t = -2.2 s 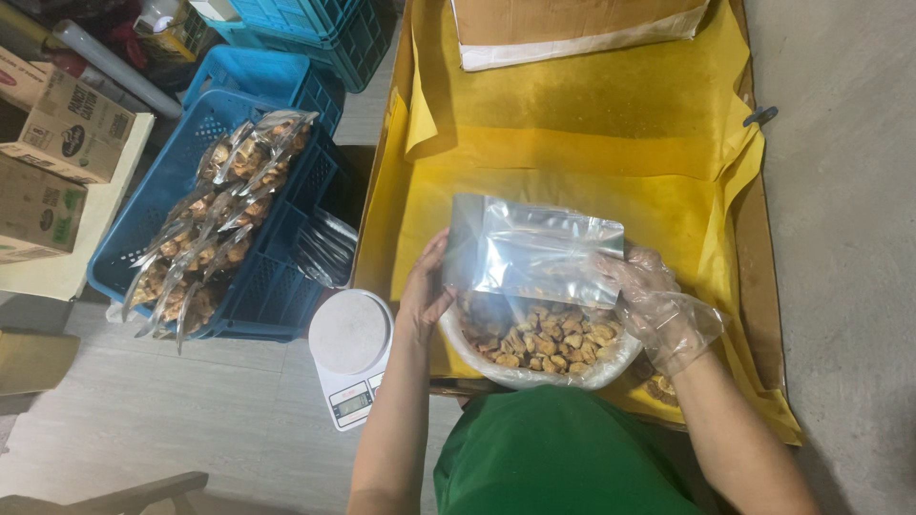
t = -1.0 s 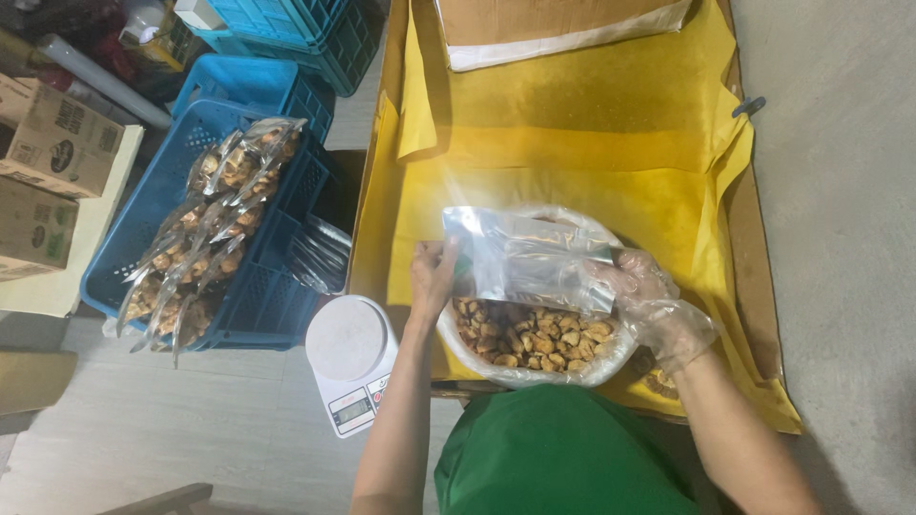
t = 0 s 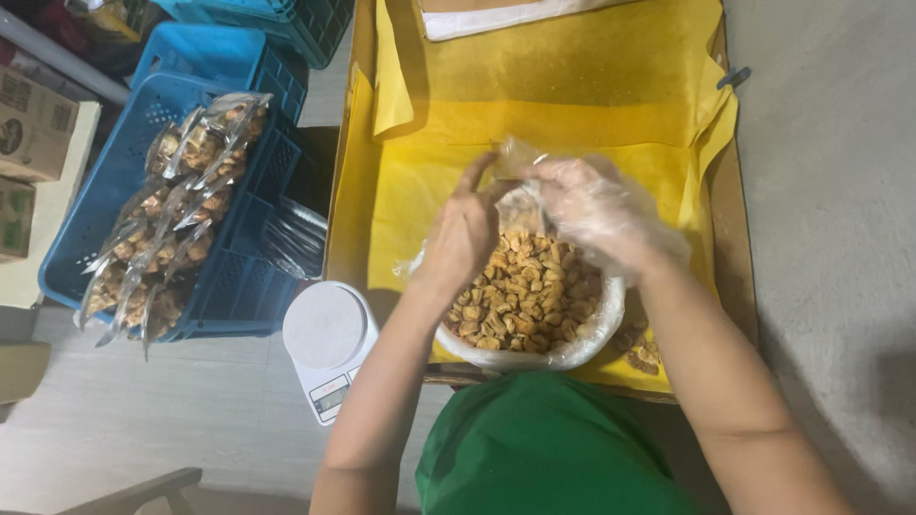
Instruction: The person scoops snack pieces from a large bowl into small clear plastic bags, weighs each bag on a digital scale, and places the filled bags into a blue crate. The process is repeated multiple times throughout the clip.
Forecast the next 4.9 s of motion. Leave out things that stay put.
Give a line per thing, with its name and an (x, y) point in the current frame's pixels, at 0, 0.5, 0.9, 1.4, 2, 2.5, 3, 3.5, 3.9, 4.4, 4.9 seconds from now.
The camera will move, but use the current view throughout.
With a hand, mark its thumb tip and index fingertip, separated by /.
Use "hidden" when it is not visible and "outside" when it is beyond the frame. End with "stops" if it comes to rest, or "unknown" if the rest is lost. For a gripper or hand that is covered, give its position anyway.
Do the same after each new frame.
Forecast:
clear plastic snack pouch: (518, 200) (387, 230) (398, 211) (404, 231) (408, 276) (456, 285) (513, 289) (550, 263) (545, 267) (545, 273) (498, 278)
handful of golden snack pieces: hidden hidden hidden hidden hidden (537, 306) (573, 250) (575, 243) (553, 251) (557, 254) hidden
left hand: (475, 209)/(516, 179) (355, 260)/(371, 193) (368, 242)/(381, 179) (370, 263)/(386, 201) (373, 314)/(383, 246) (433, 317)/(445, 247) (510, 314)/(501, 248) (546, 292)/(530, 227) (544, 296)/(526, 261) (539, 283)/(540, 230) (475, 293)/(487, 239)
right hand: (542, 200)/(525, 187) (460, 240)/(472, 213) (481, 280)/(489, 242) (483, 296)/(480, 264) (502, 307)/(505, 291) (534, 309)/(532, 304) (598, 226)/(569, 192) (608, 214)/(599, 188) (596, 199)/(615, 166) (617, 163)/(591, 157) (573, 192)/(566, 183)

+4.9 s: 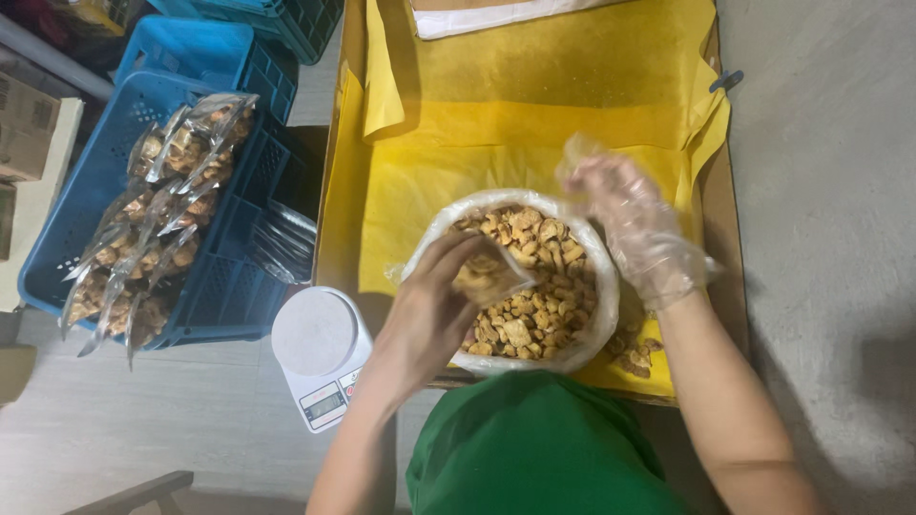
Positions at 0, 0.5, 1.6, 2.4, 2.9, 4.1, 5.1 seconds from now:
clear plastic snack pouch: (490, 275) (425, 257) (425, 266) (455, 275) (524, 256) (445, 237) (420, 254)
handful of golden snack pieces: hidden hidden hidden (534, 248) (552, 226) hidden hidden
left hand: (467, 290)/(479, 235) (401, 279)/(406, 229) (402, 293)/(410, 236) (436, 309)/(441, 242) (532, 290)/(518, 234) (417, 257)/(426, 200) (395, 284)/(402, 224)
right hand: (567, 188)/(560, 178) (509, 287)/(520, 238) (507, 308)/(509, 275) (523, 261)/(517, 236) (565, 235)/(575, 187) (454, 337)/(448, 264) (477, 299)/(462, 282)

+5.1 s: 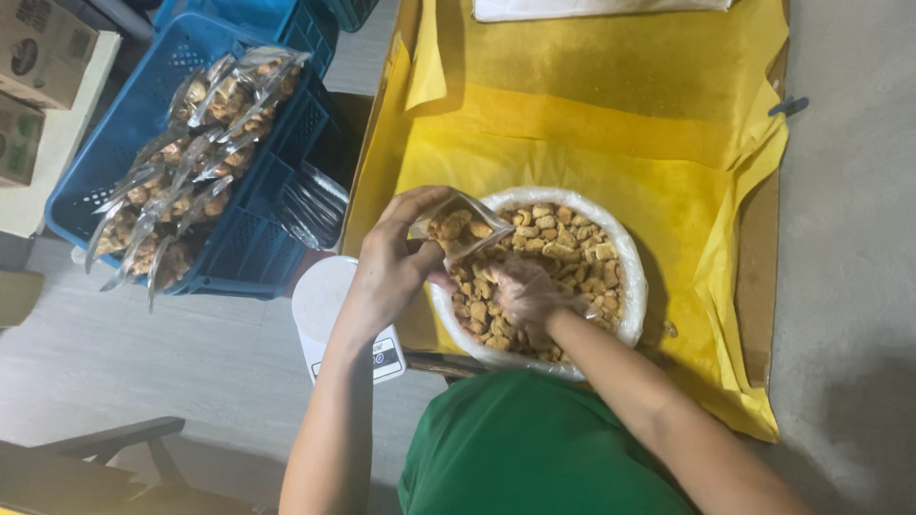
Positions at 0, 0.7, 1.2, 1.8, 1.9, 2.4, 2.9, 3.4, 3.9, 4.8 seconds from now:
clear plastic snack pouch: (461, 230) (555, 249) (558, 247) (544, 248) (530, 245) (519, 226) (533, 236) (530, 261) (329, 276) (244, 318)
handful of golden snack pieces: (508, 279) (597, 207) (572, 240) hidden hidden hidden hidden hidden hidden hidden
left hand: (433, 258)/(446, 198) (553, 276)/(544, 213) (549, 252)/(551, 216) (516, 247)/(527, 211) (507, 250)/(525, 210) (507, 237)/(513, 200) (515, 244)/(528, 207) (503, 261)/(527, 221) (283, 301)/(290, 241) (203, 346)/(116, 303)
right hand: (495, 287)/(481, 269) (617, 192)/(619, 153) (597, 194)/(596, 175) (630, 177)/(631, 158) (600, 206)/(599, 194) (510, 291)/(499, 274) (642, 236)/(608, 191) (621, 240)/(615, 193) (528, 254)/(520, 236) (497, 273)/(492, 250)

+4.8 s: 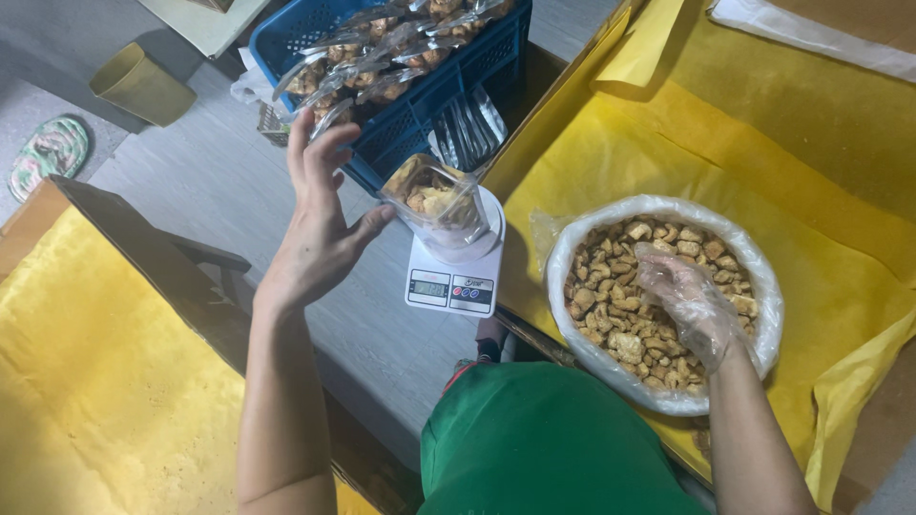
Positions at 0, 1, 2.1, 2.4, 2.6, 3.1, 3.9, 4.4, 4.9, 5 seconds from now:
clear plastic snack pouch: (438, 203) (638, 151) (810, 223) outside (895, 240) (878, 211) (682, 279) (673, 280) stops
left hand: (396, 211)/(352, 138) (611, 78)/(593, 78) (708, 211)/(740, 186) (899, 179)/outside (893, 186)/(873, 189) (888, 162)/(907, 132) (697, 242)/(671, 238) (666, 262)/(692, 243) (654, 265)/(677, 245) (658, 270)/(671, 240)
right hand: (640, 280)/(641, 256) (672, 238)/(652, 218) (789, 295)/(779, 264) (833, 304)/(826, 285) (820, 290)/(813, 288) (782, 280)/(769, 258) (731, 250)/(716, 234) (748, 250)/(724, 234) (762, 245)/(729, 224) (764, 245)/(732, 222)

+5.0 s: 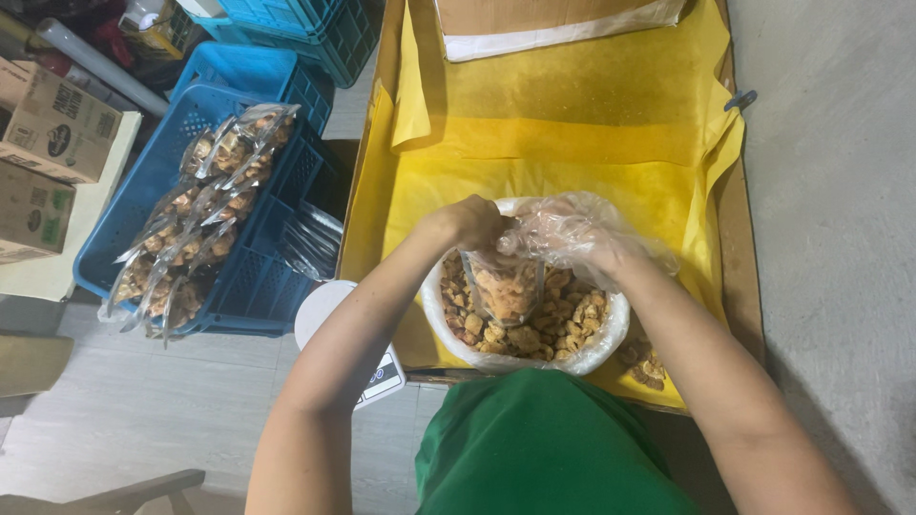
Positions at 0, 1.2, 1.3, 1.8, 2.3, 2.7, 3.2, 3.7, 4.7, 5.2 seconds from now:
clear plastic snack pouch: (504, 275) (522, 306) (525, 317) (534, 325) (526, 326) (517, 330) (478, 333) (209, 199) (254, 127) (235, 119)
left hand: (501, 267)/(501, 237) (494, 249)/(486, 249) (502, 260)/(495, 259) (521, 274)/(509, 277) (518, 259)/(520, 252) (511, 278)/(500, 267) (435, 279)/(431, 255) (162, 206)/(166, 162) (247, 108)/(237, 89) (227, 94)/(230, 101)
right hand: (564, 204)/(535, 199) (534, 253)/(521, 221) (561, 269)/(528, 219) (536, 277)/(523, 253) (550, 253)/(547, 237) (536, 255)/(526, 248) (481, 255)/(466, 252) (238, 160)/(212, 131) (270, 98)/(240, 77) (268, 115)/(235, 81)

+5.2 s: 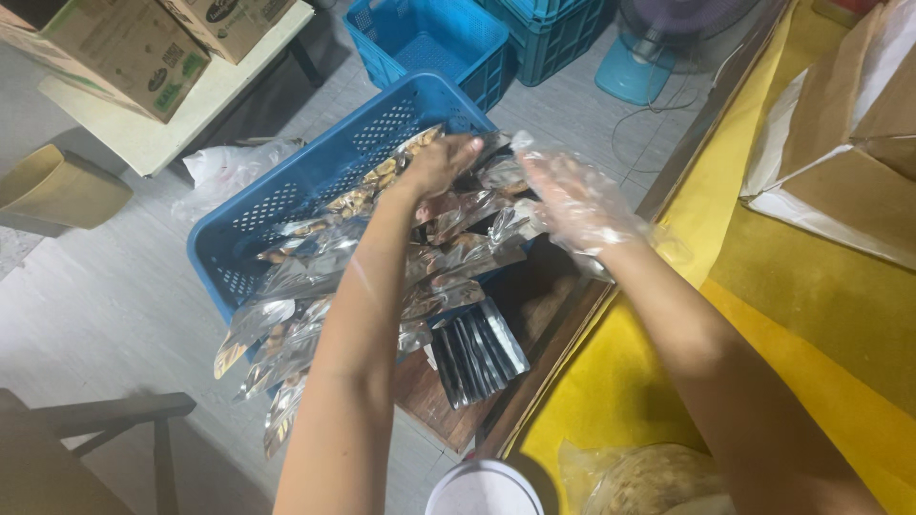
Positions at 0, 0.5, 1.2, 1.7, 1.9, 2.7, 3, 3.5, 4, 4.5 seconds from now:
clear plastic snack pouch: hidden hidden (468, 384) outside outside outside outside (774, 506) outside outside
left hand: (483, 140)/(471, 134) (450, 366)/(424, 337) (460, 401)/(460, 388) outside outside outside outside outside outside outside
right hand: (527, 207)/(514, 147) (600, 363)/(593, 339) (685, 512)/(687, 464) outside outside outside outside outside outside outside

